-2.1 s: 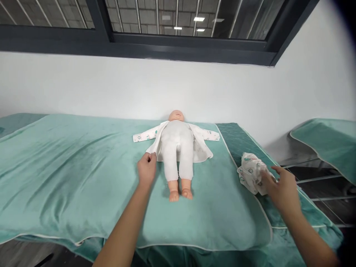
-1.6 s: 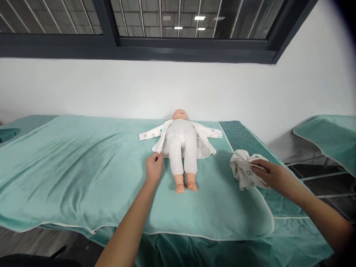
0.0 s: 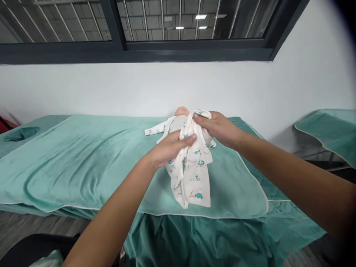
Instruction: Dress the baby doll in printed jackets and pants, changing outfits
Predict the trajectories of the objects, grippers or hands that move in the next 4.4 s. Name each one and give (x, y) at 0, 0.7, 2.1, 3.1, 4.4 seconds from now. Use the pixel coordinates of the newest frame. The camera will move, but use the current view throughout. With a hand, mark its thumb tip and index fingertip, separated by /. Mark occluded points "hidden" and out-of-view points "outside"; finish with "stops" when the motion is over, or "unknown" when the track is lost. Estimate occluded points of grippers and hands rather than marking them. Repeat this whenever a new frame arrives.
white printed baby pants: (190, 163) (193, 161) (188, 180) (189, 164) (182, 156)
baby doll: (180, 124) (180, 124) (180, 124) (193, 130) (179, 123)
left hand: (196, 135)/(200, 135) (191, 149)/(194, 141) (194, 165)/(193, 168) (191, 151)/(192, 148) (176, 140)/(179, 143)
right hand: (193, 117)/(192, 125) (198, 119)/(192, 121) (198, 172)/(193, 166) (205, 157)/(205, 153) (180, 146)/(183, 145)

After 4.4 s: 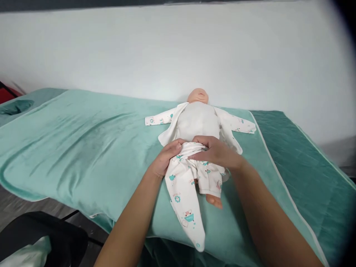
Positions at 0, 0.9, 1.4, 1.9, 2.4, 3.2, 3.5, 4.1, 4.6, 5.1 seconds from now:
white printed baby pants: (190, 174) (192, 177) (197, 176) (195, 168) (199, 167) (202, 182) (209, 198) (202, 203) (203, 199) (196, 190)
baby doll: (197, 128) (199, 129) (200, 127) (200, 127) (202, 126) (203, 131) (205, 134) (202, 135) (202, 133) (200, 130)
left hand: (183, 146)/(189, 147) (187, 152)/(183, 147) (192, 164)/(193, 159) (188, 148)/(191, 145) (193, 161)/(191, 156) (197, 172)/(194, 169) (199, 206)/(196, 205) (194, 214)/(194, 207) (199, 216)/(201, 207) (185, 179)/(182, 174)
right hand: (190, 157)/(194, 153) (191, 163)/(188, 157) (195, 146)/(197, 147) (195, 151)/(190, 144) (196, 146)/(197, 145) (197, 162)/(196, 160) (200, 169)/(197, 164) (200, 174)/(199, 171) stops

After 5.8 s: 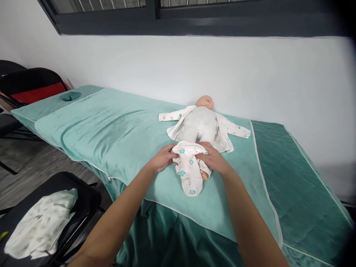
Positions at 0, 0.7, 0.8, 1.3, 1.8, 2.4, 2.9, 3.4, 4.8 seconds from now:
white printed baby pants: (190, 165) (190, 153) stops
left hand: (181, 157)/(185, 148) (178, 137)/(182, 134) (179, 136)/(182, 133) (182, 136)/(181, 134) (180, 135)/(180, 135) (177, 138)/(177, 135) (180, 149)/(179, 155) (181, 147)/(179, 153) (179, 132)/(181, 133)
right hand: (196, 154)/(193, 148) (195, 147)/(198, 148) (196, 144)/(198, 144) (194, 141)/(197, 142) (190, 151)/(193, 151) (194, 145)/(194, 146) (195, 145)/(193, 145) (195, 146)/(195, 145) (202, 145)/(202, 146)

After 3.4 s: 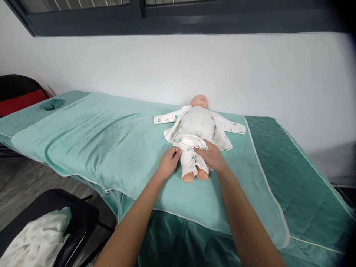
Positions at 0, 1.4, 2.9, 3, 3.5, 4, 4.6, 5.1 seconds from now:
white printed baby pants: (192, 154) (190, 153) (191, 159) (192, 157) (194, 155) (195, 156) (193, 146) (191, 148)
left hand: (181, 150)/(180, 157) (177, 136)/(179, 136) (181, 139)/(174, 147) (181, 139)/(175, 147) (186, 139)/(185, 141) (198, 145)/(194, 146) (186, 117)/(181, 121) (185, 120)/(178, 126)
right hand: (195, 148)/(195, 147) (202, 147)/(202, 147) (202, 150)/(203, 152) (203, 143)/(204, 146) (199, 134)/(201, 138) (202, 135)/(203, 139) (217, 129)/(216, 135) (208, 129)/(209, 127)

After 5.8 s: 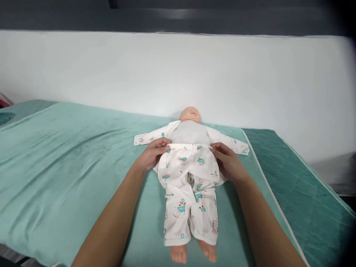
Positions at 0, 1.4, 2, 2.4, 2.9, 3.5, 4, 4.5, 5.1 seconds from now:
white printed baby pants: (190, 188) (188, 186) (191, 187) (191, 185) (189, 188) (189, 191) (191, 184) (191, 183) (193, 179)
left hand: (171, 148)/(170, 147) (173, 158)/(174, 148) (177, 150)/(178, 142) (175, 150)/(178, 145) (169, 141)/(173, 138) (179, 147)/(173, 146) (179, 128)/(174, 130) (180, 127)/(179, 129) (178, 121)/(176, 122)
right hand: (210, 150)/(211, 150) (206, 152)/(206, 150) (206, 151)/(203, 145) (207, 151)/(206, 148) (209, 146)/(209, 144) (200, 150)/(204, 152) (197, 130)/(202, 135) (197, 131)/(198, 132) (199, 125)/(201, 127)

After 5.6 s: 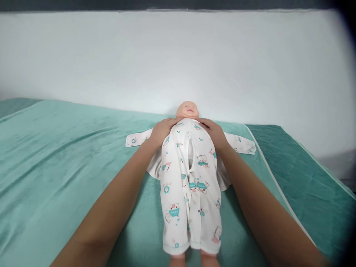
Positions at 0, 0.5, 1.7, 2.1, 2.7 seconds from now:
white printed baby jacket: (155, 163) (155, 163) (153, 152) (149, 148) (151, 150)
right hand: (200, 124)/(194, 121) (207, 147)/(202, 136) (220, 142)/(225, 143) (221, 143)/(225, 146) (237, 144)/(241, 146)

